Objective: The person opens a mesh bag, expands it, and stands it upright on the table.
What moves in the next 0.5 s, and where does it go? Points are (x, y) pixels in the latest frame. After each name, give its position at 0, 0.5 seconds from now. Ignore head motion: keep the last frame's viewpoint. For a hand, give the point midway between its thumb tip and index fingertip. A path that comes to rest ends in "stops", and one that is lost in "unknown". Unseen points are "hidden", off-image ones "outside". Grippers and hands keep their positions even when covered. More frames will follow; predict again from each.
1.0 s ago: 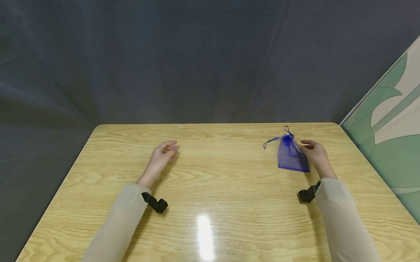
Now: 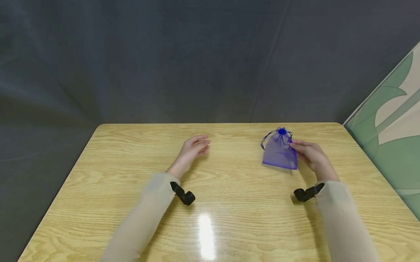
blue mesh drawstring bag: (280, 150) (259, 149)
left hand: (212, 139) (230, 146)
right hand: (294, 143) (274, 141)

